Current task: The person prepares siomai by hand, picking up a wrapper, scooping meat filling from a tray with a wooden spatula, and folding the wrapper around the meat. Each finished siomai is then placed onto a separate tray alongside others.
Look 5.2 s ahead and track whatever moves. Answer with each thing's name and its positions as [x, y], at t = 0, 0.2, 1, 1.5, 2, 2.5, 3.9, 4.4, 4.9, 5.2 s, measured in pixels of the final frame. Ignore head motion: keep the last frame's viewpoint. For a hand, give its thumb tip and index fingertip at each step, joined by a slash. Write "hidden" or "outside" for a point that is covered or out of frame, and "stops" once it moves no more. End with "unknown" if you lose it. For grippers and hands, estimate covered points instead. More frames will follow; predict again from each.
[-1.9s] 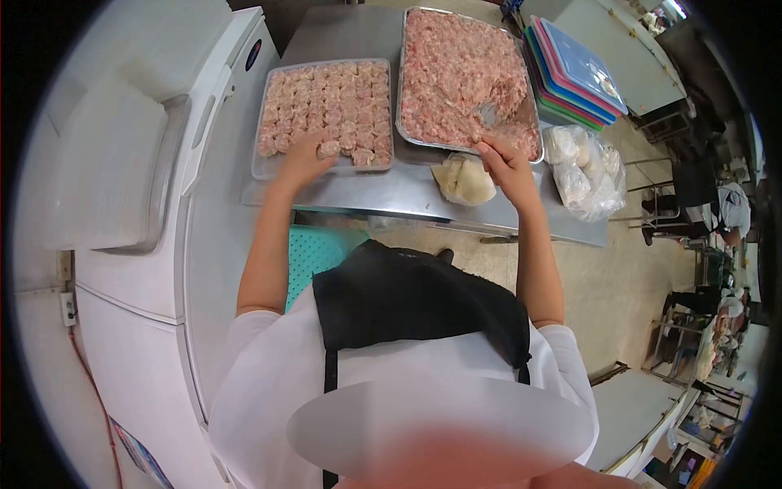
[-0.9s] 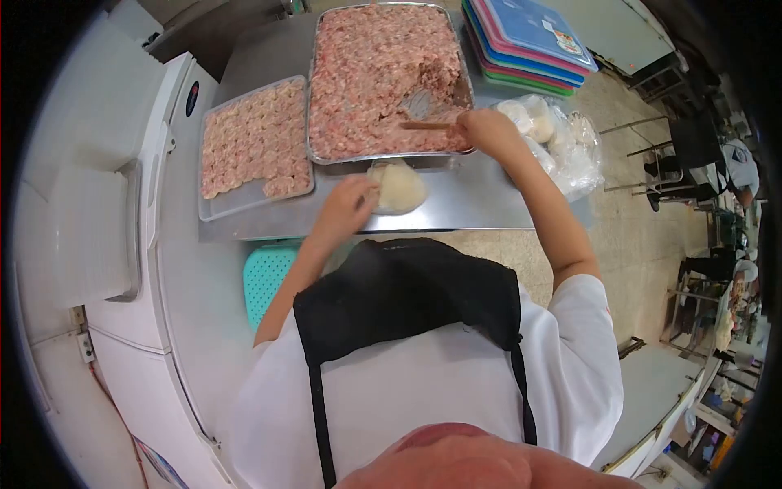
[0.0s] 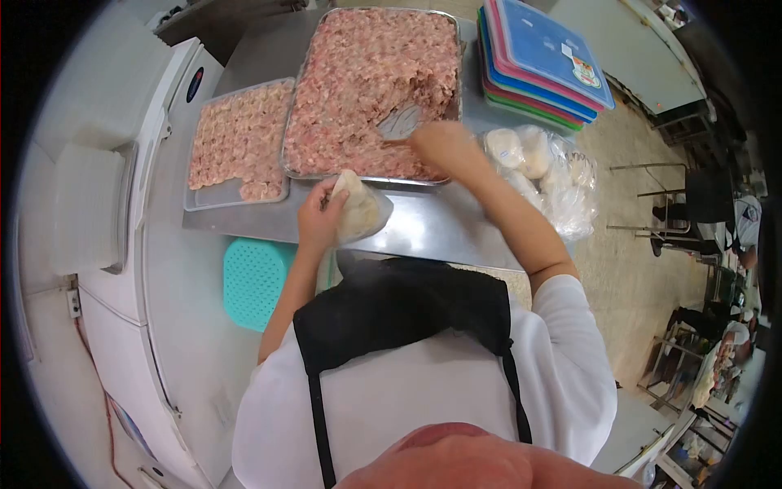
wooden spatula: [397, 142] [389, 146] [405, 137] [372, 136] [371, 120] [374, 145] [415, 145] [360, 144] [353, 136] [389, 139]
siomai wrapper with filling: [346, 187] [329, 180] [298, 141] [338, 112] [333, 96] [330, 122] [332, 127] [326, 130] [246, 144] [220, 186]
left hand: [343, 196]/[340, 185] [310, 172]/[321, 160] [284, 134]/[299, 126] [296, 91]/[338, 86] [299, 61]/[339, 66] [342, 145]/[361, 115] [345, 153]/[345, 106] [340, 150]/[338, 124] [267, 155]/[262, 127] [226, 195]/[213, 172]
right hand: [421, 149]/[425, 148] [409, 155]/[415, 155] [418, 157]/[420, 162] [403, 156]/[406, 141] [393, 145]/[395, 127] [392, 172]/[393, 155] [447, 167]/[449, 159] [393, 164]/[393, 148] [382, 155]/[385, 142] [407, 161]/[411, 153]

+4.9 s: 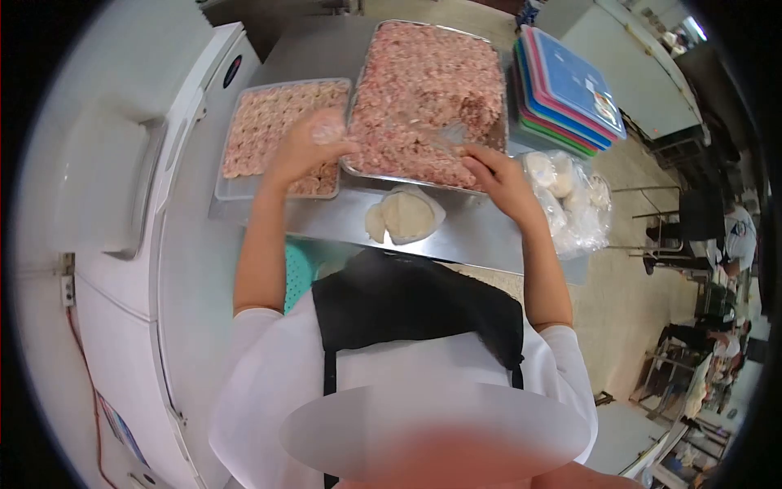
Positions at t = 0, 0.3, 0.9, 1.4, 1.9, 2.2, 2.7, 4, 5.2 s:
wooden spatula: [440, 142] [456, 150] [434, 132] [389, 92] [403, 137] [422, 101] [426, 126] [445, 133] [484, 141]
siomai wrapper with filling: [326, 131] [264, 176] [282, 170] hidden hidden hidden hidden hidden hidden
siomai wrapper with filling: hidden hidden hidden hidden hidden [401, 196] [368, 162] [420, 109] [442, 132]
left hand: [350, 145]/[343, 117] [272, 186]/[259, 160] [289, 172]/[277, 139] [398, 224]/[409, 206] [408, 217]/[412, 208] [405, 201]/[408, 195] [359, 137]/[364, 141] [378, 88]/[416, 90] [462, 157]/[456, 142]
right hand: [467, 163]/[466, 152] [474, 172]/[472, 166] [463, 155]/[462, 154] [416, 92]/[427, 96] [433, 133]/[440, 136] [434, 106]/[444, 108] [438, 129]/[445, 134] [466, 158]/[465, 150] [513, 160]/[508, 147]

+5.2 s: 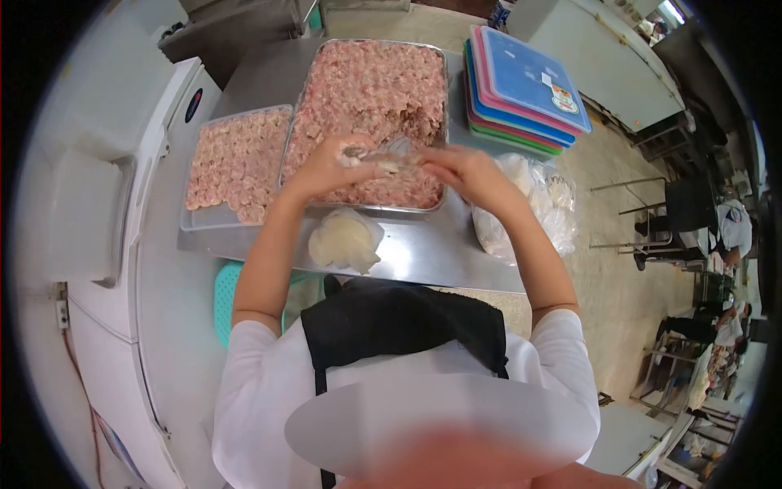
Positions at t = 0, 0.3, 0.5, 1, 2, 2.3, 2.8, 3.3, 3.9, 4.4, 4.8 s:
wooden spatula: [393, 158] [419, 150] [420, 179] [383, 156] [356, 212] [365, 208] [419, 179] [469, 178] [329, 171] [310, 171] [335, 191]
siomai wrapper with filling: [354, 154] [359, 154] [377, 173] [320, 167] [225, 210] [230, 210] hidden hidden hidden hidden hidden
siomai wrapper with filling: [389, 166] [389, 166] [389, 166] [389, 166] [389, 166] [389, 166] [389, 166] [341, 163] [267, 164] [299, 213] [309, 200]
left hand: [375, 177]/[372, 161] [380, 167]/[370, 145] [390, 194]/[398, 169] [342, 190]/[336, 150] [226, 220]/[216, 184] [231, 218]/[227, 183] [256, 191]/[256, 167] [391, 167]/[393, 160] [250, 155]/[259, 147] [295, 216]/[297, 215] [300, 199]/[305, 192]
right hand: [426, 173]/[424, 160] [456, 167]/[451, 151] [456, 194]/[446, 176] [432, 182]/[430, 165] [368, 248]/[366, 238] [376, 242]/[374, 232] [435, 211]/[433, 203] [489, 208]/[481, 201] [360, 175]/[368, 172] [327, 169]/[343, 166] [343, 190]/[359, 192]

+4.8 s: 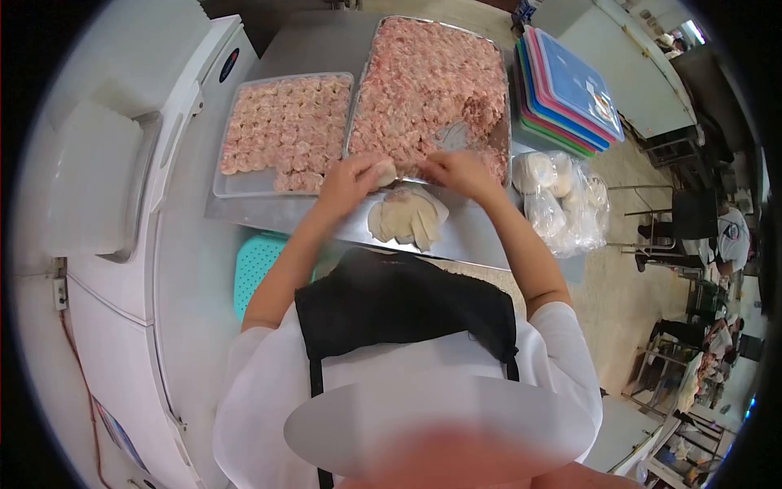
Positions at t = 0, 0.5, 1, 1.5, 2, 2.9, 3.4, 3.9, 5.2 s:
wooden spatula: [412, 166] [453, 135] [449, 145] [432, 199] [442, 170] [419, 116] [446, 132] [456, 147] [440, 149]
siomai wrapper with filling: [384, 172] [362, 183] [366, 187] [376, 197] [381, 169] [372, 190] [374, 144] [380, 192] [426, 96]
left hand: [381, 170]/[384, 163] [363, 167]/[363, 174] [361, 196]/[361, 184] [366, 200]/[371, 189] [386, 181]/[383, 160] [376, 188]/[378, 192] [379, 134]/[374, 131] [379, 191]/[381, 183] [432, 75]/[437, 80]
right hand: [423, 166]/[434, 170] [468, 134]/[476, 136] [474, 157]/[478, 162] [462, 203]/[472, 206] [474, 177]/[476, 181] [455, 118]/[457, 115] [474, 148]/[477, 148] [484, 169]/[484, 171] [463, 170]/[467, 168]

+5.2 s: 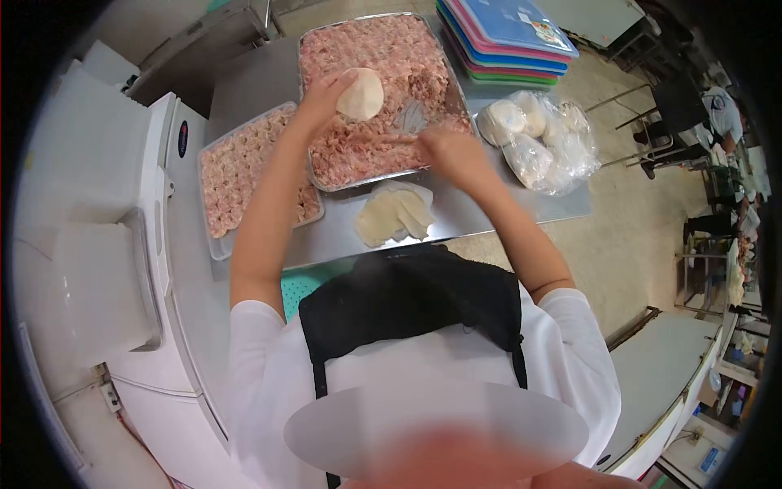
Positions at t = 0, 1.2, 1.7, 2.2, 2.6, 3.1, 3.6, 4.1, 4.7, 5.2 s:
wooden spatula: [393, 138] [359, 163] [407, 98] [386, 124] [385, 112] [401, 98] [396, 125] [413, 92] [414, 96] [409, 123]
siomai wrapper with filling: [360, 94] [333, 206] [345, 102] [342, 107] [327, 116] [343, 108] [359, 112] [350, 108] [361, 115] [362, 126]
left hand: [354, 74]/[364, 76] [331, 201]/[339, 196] [326, 87]/[339, 79] [293, 97]/[337, 88] [288, 101]/[323, 92] [322, 93]/[336, 85] [372, 130]/[374, 103] [374, 117]/[356, 92] [390, 130]/[374, 100] [392, 136]/[375, 117]
right hand: [423, 149]/[428, 146] [372, 163]/[390, 159] [425, 107]/[420, 119] [417, 134]/[417, 130] [434, 126]/[424, 115] [429, 114]/[428, 110] [426, 133]/[422, 125] [452, 108]/[443, 100] [460, 111]/[452, 98] [456, 123]/[447, 111]

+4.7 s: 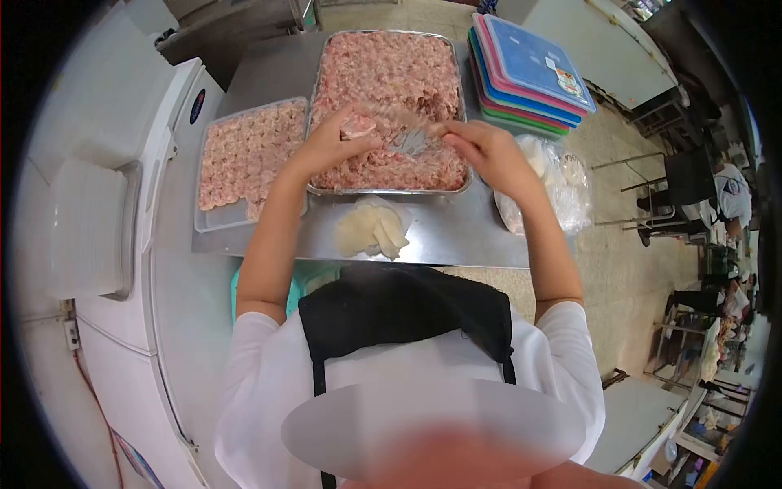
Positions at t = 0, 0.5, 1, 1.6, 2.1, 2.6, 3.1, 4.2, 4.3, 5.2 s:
wooden spatula: [409, 120] [398, 145] [419, 135] [397, 154] [349, 144] [341, 157] [367, 161] [409, 123] [396, 122] [392, 149]
siomai wrapper with filling: [357, 127] [356, 138] [224, 203] [238, 203] hidden hidden hidden hidden hidden hidden
siomai wrapper with filling: hidden hidden hidden hidden hidden [340, 232] [331, 211] [374, 126] [379, 114] [351, 139]
left hand: [380, 148]/[373, 116] [381, 154]/[371, 131] [233, 208]/[219, 192] [244, 198]/[226, 175] [304, 208]/[303, 196] [342, 229]/[342, 218] [328, 209]/[334, 203] [356, 106]/[376, 105] [342, 98]/[372, 93] [325, 123]/[349, 118]
right hand: [450, 143]/[446, 128] [443, 154]/[438, 141] [448, 161]/[444, 156] [414, 165]/[415, 159] [379, 140]/[392, 138] [369, 160]/[373, 157] [385, 164]/[393, 164] [428, 135]/[417, 137] [412, 145]/[412, 133] [411, 160]/[412, 161]

